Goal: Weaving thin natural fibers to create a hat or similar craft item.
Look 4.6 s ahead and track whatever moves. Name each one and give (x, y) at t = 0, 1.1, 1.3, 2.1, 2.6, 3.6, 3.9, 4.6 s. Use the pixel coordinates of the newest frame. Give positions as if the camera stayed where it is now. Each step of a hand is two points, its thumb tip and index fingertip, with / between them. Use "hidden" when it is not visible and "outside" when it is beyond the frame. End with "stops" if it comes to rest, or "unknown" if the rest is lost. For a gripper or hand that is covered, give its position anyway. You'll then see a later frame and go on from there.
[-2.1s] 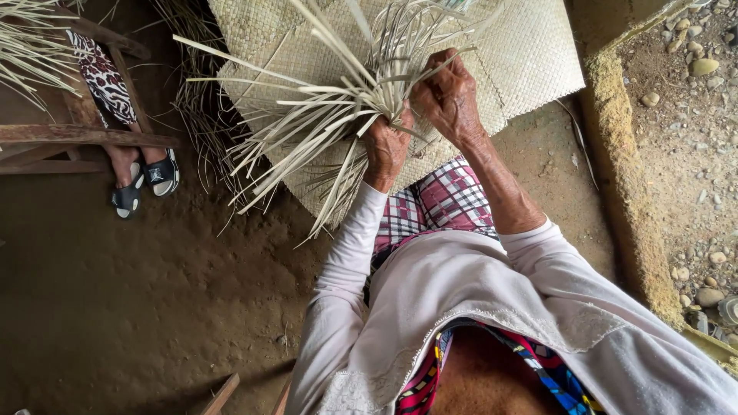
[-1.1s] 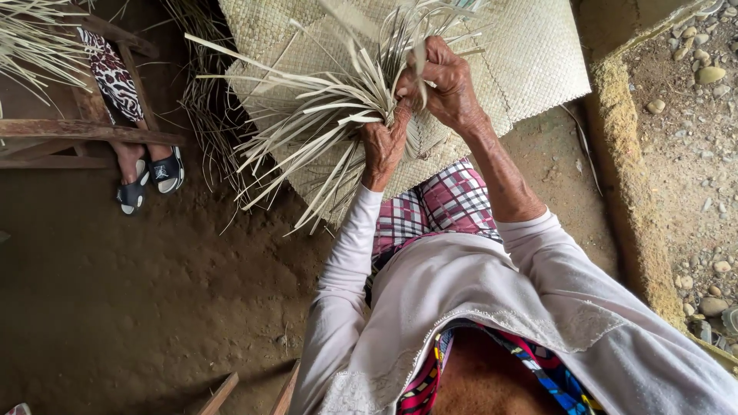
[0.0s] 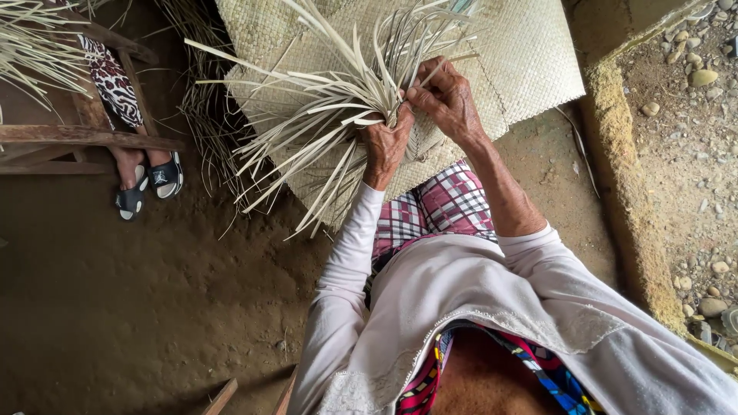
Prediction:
left hand: (407, 103)/(406, 99) (397, 95)/(394, 112) (400, 95)/(394, 109) (401, 98)/(396, 92) (399, 93)/(384, 106) (397, 92)/(395, 93) (394, 89)/(390, 105) (399, 89)/(392, 85)
right hand: (408, 91)/(412, 93) (410, 99)/(408, 99) (422, 82)/(428, 86) (408, 83)/(407, 84) (396, 67)/(401, 71) (385, 80)/(387, 80) (406, 93)/(410, 89) (403, 77)/(408, 78)

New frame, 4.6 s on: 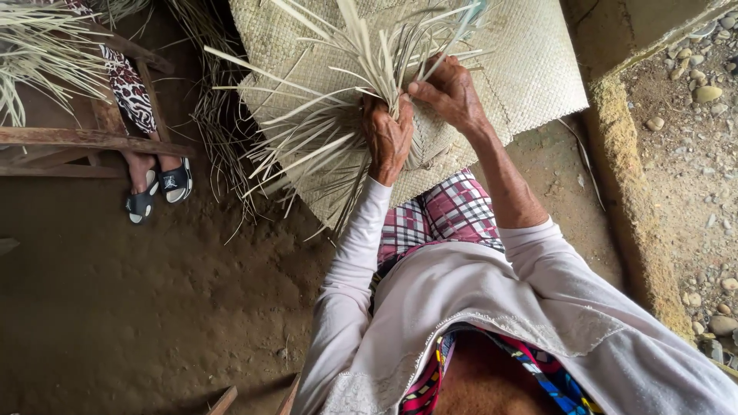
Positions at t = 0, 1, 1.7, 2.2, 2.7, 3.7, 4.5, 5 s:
left hand: (404, 97)/(397, 94) (399, 92)/(385, 117) (399, 93)/(383, 117) (395, 111)/(397, 91) (398, 89)/(378, 108) (396, 86)/(385, 90) (397, 85)/(377, 93) (393, 86)/(372, 100)
right hand: (409, 86)/(413, 87) (385, 80)/(392, 81) (416, 81)/(417, 80) (404, 82)/(419, 95) (396, 70)/(397, 70) (409, 64)/(415, 79) (403, 75)/(408, 76) (387, 69)/(391, 69)

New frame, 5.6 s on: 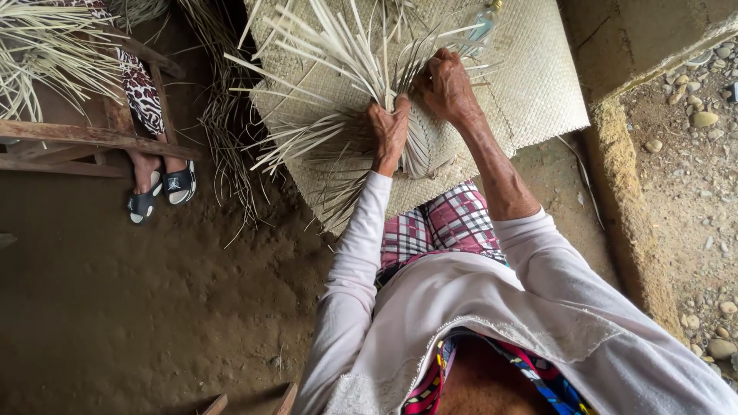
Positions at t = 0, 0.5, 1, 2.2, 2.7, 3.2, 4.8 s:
left hand: (405, 97)/(385, 105) (407, 104)/(389, 99) (385, 101)/(393, 97) (406, 99)/(386, 101) (390, 102)/(399, 83) (404, 91)/(389, 92) (409, 89)/(380, 106)
right hand: (422, 78)/(428, 84) (412, 89)/(421, 94) (399, 79)/(402, 78) (403, 80)/(418, 89) (411, 87)/(421, 93) (390, 75)/(396, 76) (448, 66)/(454, 62)

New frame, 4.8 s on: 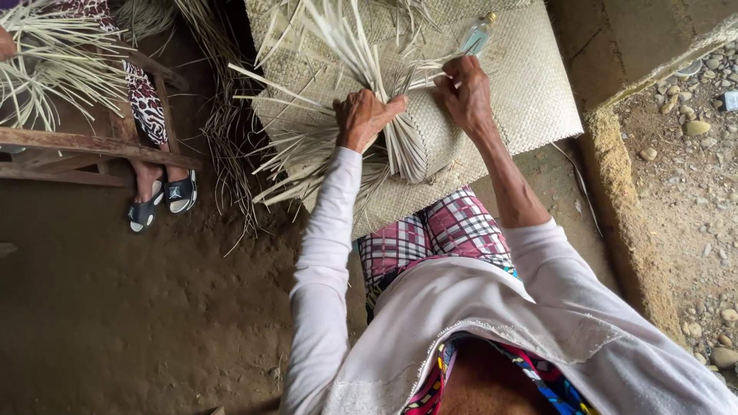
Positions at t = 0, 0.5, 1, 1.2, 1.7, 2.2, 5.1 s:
partly woven straw hat with loose fibers: (414, 127) (418, 132) (425, 79) (436, 85) (422, 129) (424, 131) (416, 127)
left hand: (406, 97)/(378, 113) (408, 100)/(409, 98) (433, 109)/(406, 82) (424, 138)/(400, 94) (433, 149)/(417, 119) (388, 137)/(388, 134) (465, 308)/(371, 299)
right hand: (443, 75)/(450, 71) (453, 102)/(447, 116) (482, 79)/(476, 67) (483, 94)/(484, 78) (465, 120)/(460, 107) (466, 122)/(462, 106) (411, 153)/(412, 155)

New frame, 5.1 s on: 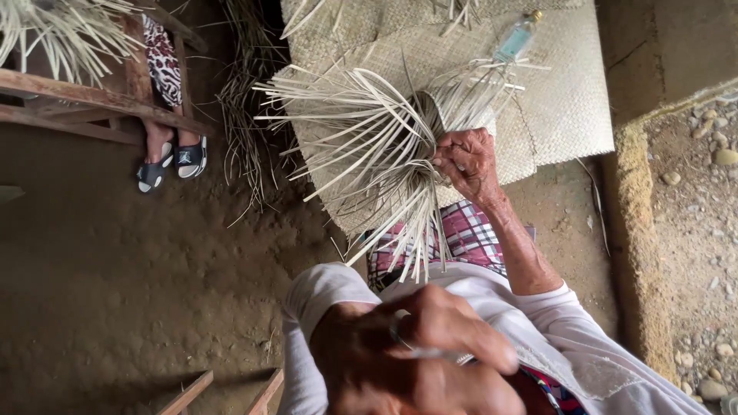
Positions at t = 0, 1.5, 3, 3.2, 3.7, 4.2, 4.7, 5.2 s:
partly woven straw hat with loose fibers: (444, 129) (417, 130) (441, 138) (434, 137) (437, 133) (438, 127) (444, 132) (444, 132)
right hand: (434, 156)/(435, 158) (424, 161)/(426, 158) (431, 160)/(434, 163) (429, 163)/(429, 162) (430, 160)/(428, 159) (436, 159)/(440, 150) (477, 148)/(480, 143) (496, 112)/(486, 104)

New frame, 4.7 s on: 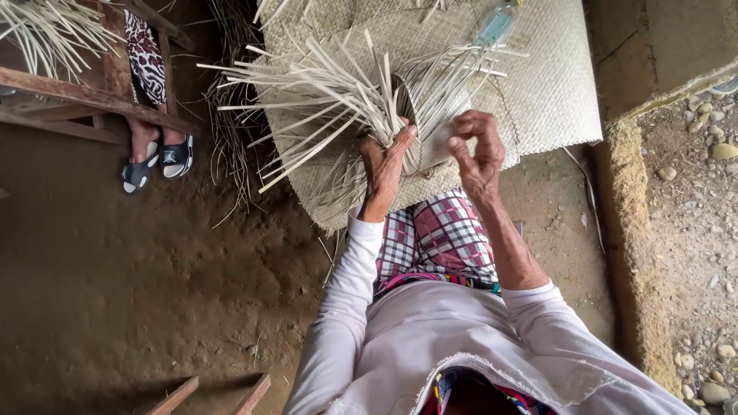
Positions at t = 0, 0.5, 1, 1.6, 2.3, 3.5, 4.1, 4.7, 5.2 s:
left hand: (423, 130)/(413, 121) (424, 145)/(414, 127) (426, 147)/(419, 137) (428, 150)/(415, 130) (417, 138)/(403, 129) (423, 135)/(420, 129) (423, 137)/(421, 139) (416, 134)/(413, 134) (420, 132)/(414, 131)
right hand: (451, 133)/(454, 129) (473, 97)/(464, 90) (439, 143)/(444, 141) (438, 148)/(436, 148) (433, 129)/(434, 128) (452, 116)/(452, 124) (439, 139)/(437, 138) (425, 134)/(429, 130) (439, 119)/(443, 122)

